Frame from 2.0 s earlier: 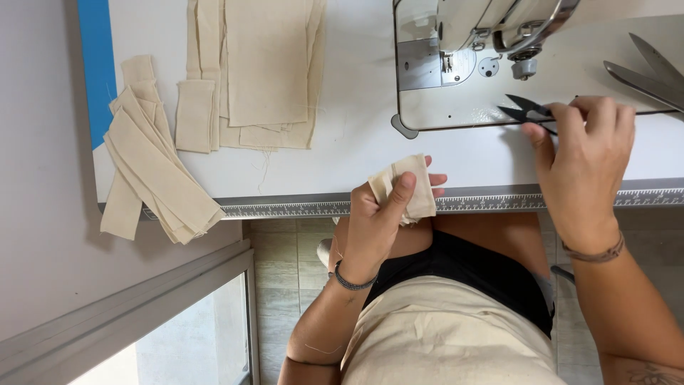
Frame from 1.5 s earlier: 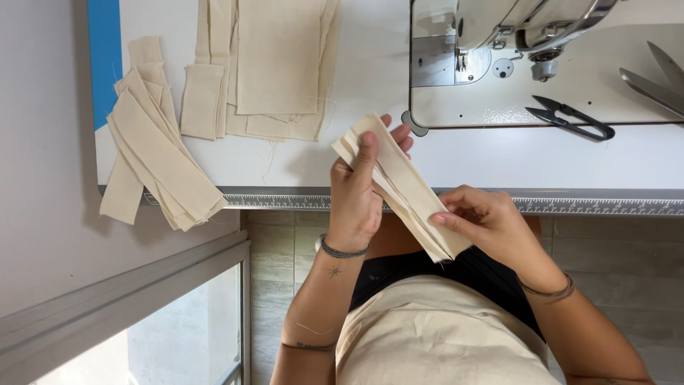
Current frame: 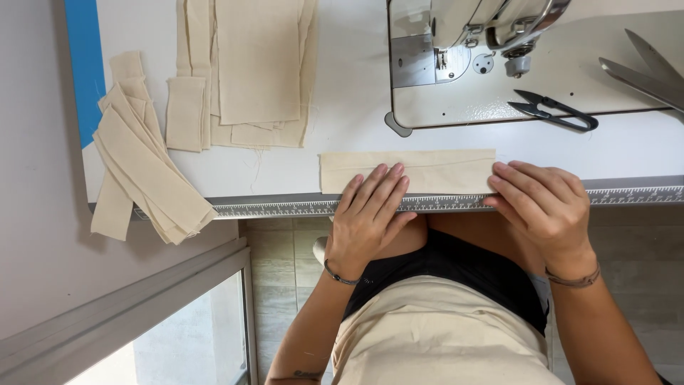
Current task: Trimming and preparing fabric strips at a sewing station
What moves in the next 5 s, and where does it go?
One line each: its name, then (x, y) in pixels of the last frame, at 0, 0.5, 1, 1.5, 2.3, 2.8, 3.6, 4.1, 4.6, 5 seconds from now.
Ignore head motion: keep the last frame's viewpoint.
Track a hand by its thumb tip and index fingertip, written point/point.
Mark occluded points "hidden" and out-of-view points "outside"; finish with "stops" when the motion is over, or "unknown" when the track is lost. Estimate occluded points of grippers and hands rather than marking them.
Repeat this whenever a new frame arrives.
black thread snips: (555, 111) (555, 111) (560, 108) (502, 175) (536, 153) (591, 126) stops
folded cream fabric strip: (408, 172) (404, 174) (404, 180) (409, 184) (406, 184) (412, 174) (377, 200) (97, 154) (131, 157) (131, 157)
left hand: (417, 209)/(407, 176) (416, 210)/(404, 180) (481, 167)/(458, 162) (472, 156)/(465, 150) (467, 157)/(462, 144) (434, 202)/(418, 179) (312, 198)/(301, 189) (117, 199)/(109, 192) (298, 119)/(278, 105) (301, 106)/(291, 102)
right hand: (487, 190)/(493, 180) (504, 191)/(520, 141) (570, 124)/(573, 96) (503, 180)/(491, 176) (530, 153)/(527, 148) (469, 207)/(481, 161) (455, 162)/(464, 147) (438, 150)/(444, 135) stops

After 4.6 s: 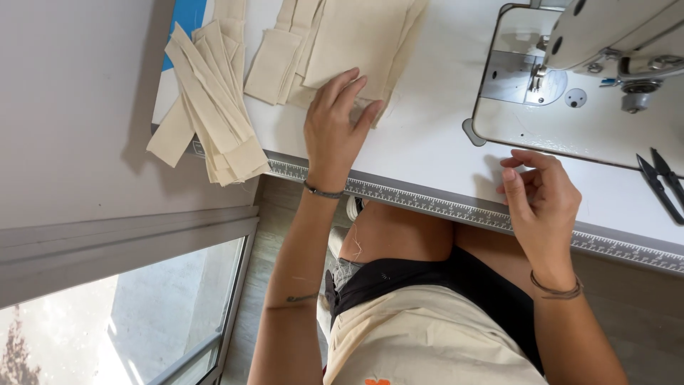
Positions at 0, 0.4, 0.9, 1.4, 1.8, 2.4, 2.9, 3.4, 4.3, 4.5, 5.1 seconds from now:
cream fabric rectangle: (358, 37) (359, 25) (355, 23) (533, 207) (499, 172) (499, 179) (507, 166) (508, 166) (491, 182) (492, 183) (484, 176)
left hand: (378, 102)/(363, 84) (380, 92)/(371, 85) (350, 77)/(351, 77) (473, 254)/(485, 249) (427, 112)/(429, 84) (438, 213)/(449, 189) (438, 160)/(405, 177) (444, 169)/(437, 153) (498, 176)/(506, 134) (500, 177)/(514, 133) (487, 169)/(514, 116)
right hand: (510, 169)/(514, 159) (507, 173)/(512, 159) (505, 174)/(511, 161) (480, 239)/(490, 214) (574, 202)/(601, 171) (533, 232)/(540, 220) (568, 193)/(579, 195) (572, 192)/(597, 179) (504, 178)/(515, 146) (505, 177)/(517, 138) (507, 154)/(520, 114)

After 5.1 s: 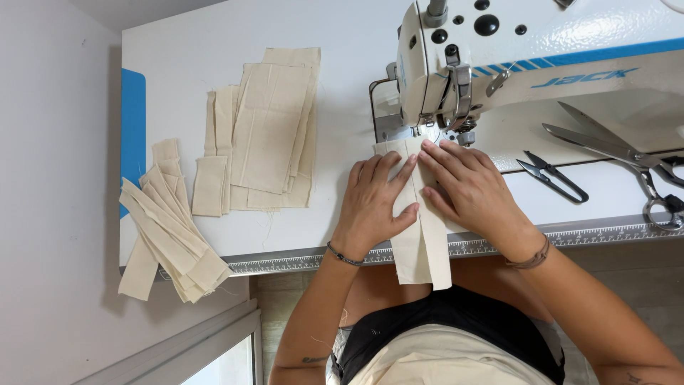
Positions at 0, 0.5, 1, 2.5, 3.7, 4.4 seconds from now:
left hand: (416, 204)/(415, 157) (414, 203)/(408, 152) (413, 205)/(417, 154) (419, 186)/(416, 150) (422, 195)/(415, 151) (424, 197)/(410, 158)
right hand: (422, 189)/(419, 154) (419, 190)/(419, 153) (419, 192)/(419, 152) (418, 198)/(414, 158) (421, 186)/(417, 156) (423, 196)/(417, 168)

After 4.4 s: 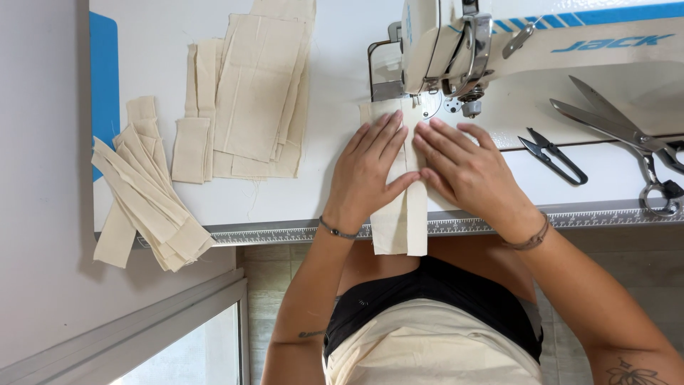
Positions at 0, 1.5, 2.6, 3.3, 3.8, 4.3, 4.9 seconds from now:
left hand: (418, 173)/(407, 130) (431, 148)/(425, 115) (432, 158)/(426, 118) (433, 155)/(427, 116) (433, 158)/(427, 118) (434, 159)/(427, 119) (436, 154)/(428, 109)
right hand: (418, 172)/(414, 142) (417, 244)/(405, 232) (605, 137)/outside (652, 140)/outside (650, 138)/(681, 114) unknown

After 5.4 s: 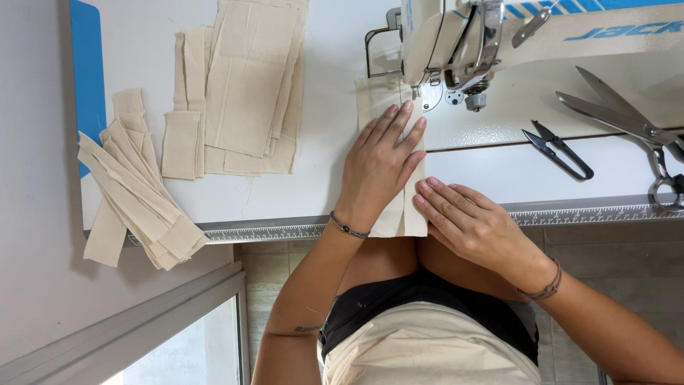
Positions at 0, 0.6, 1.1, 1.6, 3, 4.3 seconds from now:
cream fabric rectangle: (394, 156) (391, 142) (390, 129) (388, 116) (385, 83) (380, 51)
left hand: (425, 151)/(426, 119) (419, 149)/(426, 125) (419, 140)/(424, 112) (411, 146)/(415, 115) (408, 114)/(403, 81) (406, 123)/(413, 105)
right hand: (425, 222)/(416, 201) (416, 223)/(415, 185) (411, 218)/(411, 173) (410, 220)/(412, 170) (408, 205)/(412, 141) (405, 185)/(411, 121)

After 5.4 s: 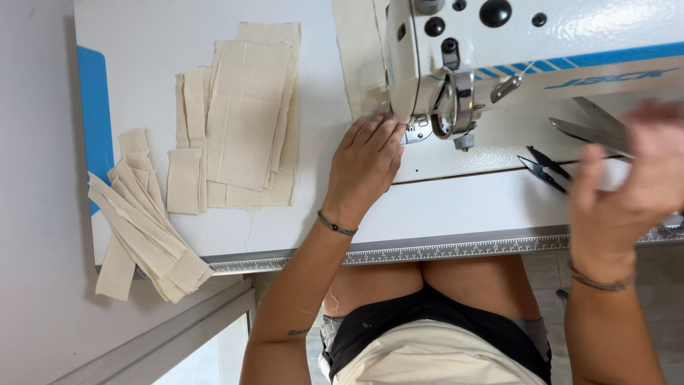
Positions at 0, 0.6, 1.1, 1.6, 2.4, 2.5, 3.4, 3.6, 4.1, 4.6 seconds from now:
black thread snips: (549, 172) (549, 172) (549, 172) (549, 172) (529, 181) (472, 188) (388, 159) (385, 162) (470, 173) (550, 183)
cream fabric rectangle: (366, 59) (363, 58) (366, 63) (366, 62) (366, 48) (363, 45) (338, 74) (337, 72) (325, 92) (329, 228)
left hand: (401, 144)/(402, 125) (399, 142)/(399, 122) (404, 146)/(401, 126) (403, 148)/(402, 128) (387, 116)/(390, 125) (392, 113)/(393, 109) (361, 137)/(359, 136) (362, 139)/(359, 138) (312, 145)/(321, 144) (256, 244)/(257, 239)
right hand: (597, 149)/(630, 117) (640, 156)/outside (636, 156)/(683, 139) (605, 173)/(638, 148) (529, 195)/(526, 173) (483, 190)/(460, 189) (395, 147)/(379, 164) (390, 150)/(377, 167) (467, 177)/(475, 166) (402, 175)/(404, 150)

